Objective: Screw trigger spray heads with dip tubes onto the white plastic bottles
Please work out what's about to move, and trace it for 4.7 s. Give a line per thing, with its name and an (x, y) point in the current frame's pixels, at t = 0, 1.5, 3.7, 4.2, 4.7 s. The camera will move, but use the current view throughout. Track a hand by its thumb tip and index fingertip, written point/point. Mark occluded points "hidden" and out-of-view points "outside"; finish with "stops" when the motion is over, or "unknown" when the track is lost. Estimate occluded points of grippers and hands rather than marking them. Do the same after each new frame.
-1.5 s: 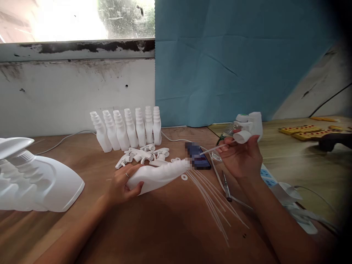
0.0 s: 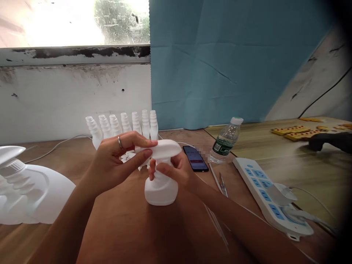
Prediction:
right hand: (159, 166)/(157, 155) (151, 167)/(154, 163) unknown

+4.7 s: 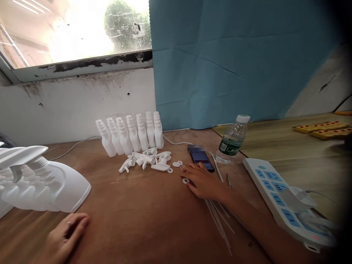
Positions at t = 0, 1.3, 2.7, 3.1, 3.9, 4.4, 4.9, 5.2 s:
white trigger spray head: (126, 165) (161, 187) (160, 192) (162, 192) stops
small white ring gasket: (185, 180) (168, 182) (163, 187) hidden hidden hidden hidden hidden
thin translucent dip tube: hidden hidden hidden hidden (207, 181) (197, 159) (193, 167) (192, 164)
left hand: (88, 221)/(88, 219) (161, 192)/(164, 182) (161, 199)/(164, 194) (160, 198)/(160, 193) (159, 199)/(160, 191) (161, 199)/(164, 185) stops
right hand: (189, 181)/(182, 178) (174, 187)/(165, 184) (167, 192)/(163, 194) (187, 172)/(184, 167) (195, 157)/(193, 152) (184, 164)/(180, 166) (167, 185)/(167, 185) (167, 186)/(167, 185)

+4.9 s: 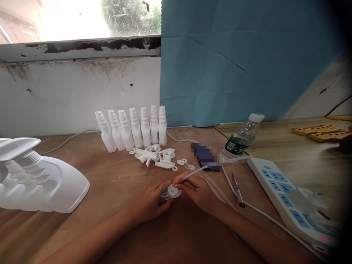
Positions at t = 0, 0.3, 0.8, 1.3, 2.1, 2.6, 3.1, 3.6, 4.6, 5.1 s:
white trigger spray head: (172, 192) (172, 192) (174, 192) (173, 194) (174, 193) (174, 193) (174, 193) (174, 193) (174, 209) (192, 189)
thin translucent dip tube: (206, 166) (204, 163) (220, 181) (191, 173) (207, 184) (193, 167) (193, 169) (179, 179) (166, 174) (194, 141)
left hand: (171, 200)/(176, 184) (171, 201)/(174, 183) (170, 201)/(173, 191) (170, 201)/(174, 191) (171, 202)/(174, 184) (171, 201)/(174, 185) (171, 202)/(174, 184) (171, 201)/(174, 184) (174, 218)/(164, 200) (113, 147)/(99, 140)
right hand: (177, 185)/(176, 185) (177, 185)/(176, 185) (181, 182)/(178, 187) (178, 184)/(175, 190) (180, 183)/(179, 187) (177, 183)/(178, 186) (177, 184)/(177, 188) (176, 186)/(175, 191) (179, 198)/(166, 201) (189, 192)/(188, 176)

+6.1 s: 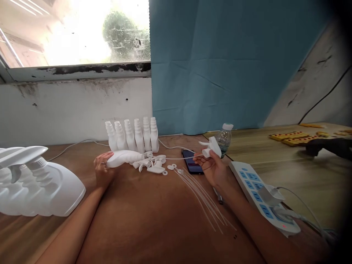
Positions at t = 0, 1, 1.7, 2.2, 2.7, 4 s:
white plastic bottle: (124, 158) (144, 174) (146, 171) (142, 173) (145, 179) (134, 185)
white trigger spray head: (213, 148) (165, 139) (154, 149) (158, 146) (157, 147) (156, 149)
left hand: (115, 162)/(113, 155) (140, 187)/(145, 171) (151, 195)/(155, 173) (150, 142)/(154, 137) (150, 143)/(152, 143) (148, 147)/(146, 149)
right hand: (210, 151)/(203, 151) (157, 149)/(153, 150) (154, 153)/(147, 156) (151, 154)/(148, 152) (150, 154)/(147, 146) (149, 156)/(146, 157)

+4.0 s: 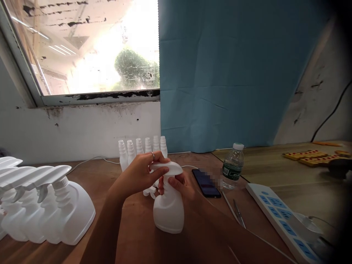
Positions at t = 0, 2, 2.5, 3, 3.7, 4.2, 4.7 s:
white plastic bottle: (168, 210) hidden outside stops
white trigger spray head: (169, 169) hidden outside hidden hidden hidden hidden
white trigger spray head: hidden (148, 190) (148, 190) (149, 190) (168, 214) stops
small white ring gasket: hidden (180, 198) (184, 205) (180, 206) (173, 208) (171, 213) (170, 210)
right hand: (169, 178)/(164, 178) (188, 204)/(180, 200) (186, 205)/(184, 208) (186, 206)/(187, 213) (180, 212)/(171, 211) (178, 218)/(172, 212) (175, 218)/(169, 217)

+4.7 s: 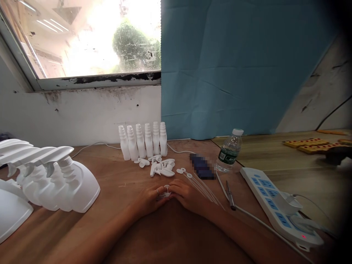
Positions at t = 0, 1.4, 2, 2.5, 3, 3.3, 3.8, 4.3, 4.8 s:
white plastic bottle: (124, 144) (124, 144) (124, 144) (124, 144) (124, 144) (124, 144) (124, 144) (124, 143) (118, 154)
white trigger spray head: (165, 193) (168, 194) (170, 194) (169, 194) (170, 195) (169, 195) (171, 199) (180, 189) (209, 161)
thin translucent dip tube: hidden (208, 167) (195, 162) (184, 172) (178, 161) (173, 176) (165, 168) (191, 148) (179, 151)
left hand: (168, 199)/(170, 191) (168, 201)/(168, 187) (169, 202)/(171, 187) (169, 203)/(172, 187) (170, 203)/(172, 186) (170, 203)/(172, 189) (172, 207)/(166, 188) (128, 156)/(118, 149) (116, 160)/(113, 158)
right hand: (171, 194)/(166, 193) (202, 159)/(198, 155) (179, 178)/(178, 185) (176, 184)/(177, 193) (171, 186)/(173, 190) (171, 188)/(175, 195) (177, 194)/(166, 194) (185, 184)/(177, 177) (201, 164)/(199, 156)

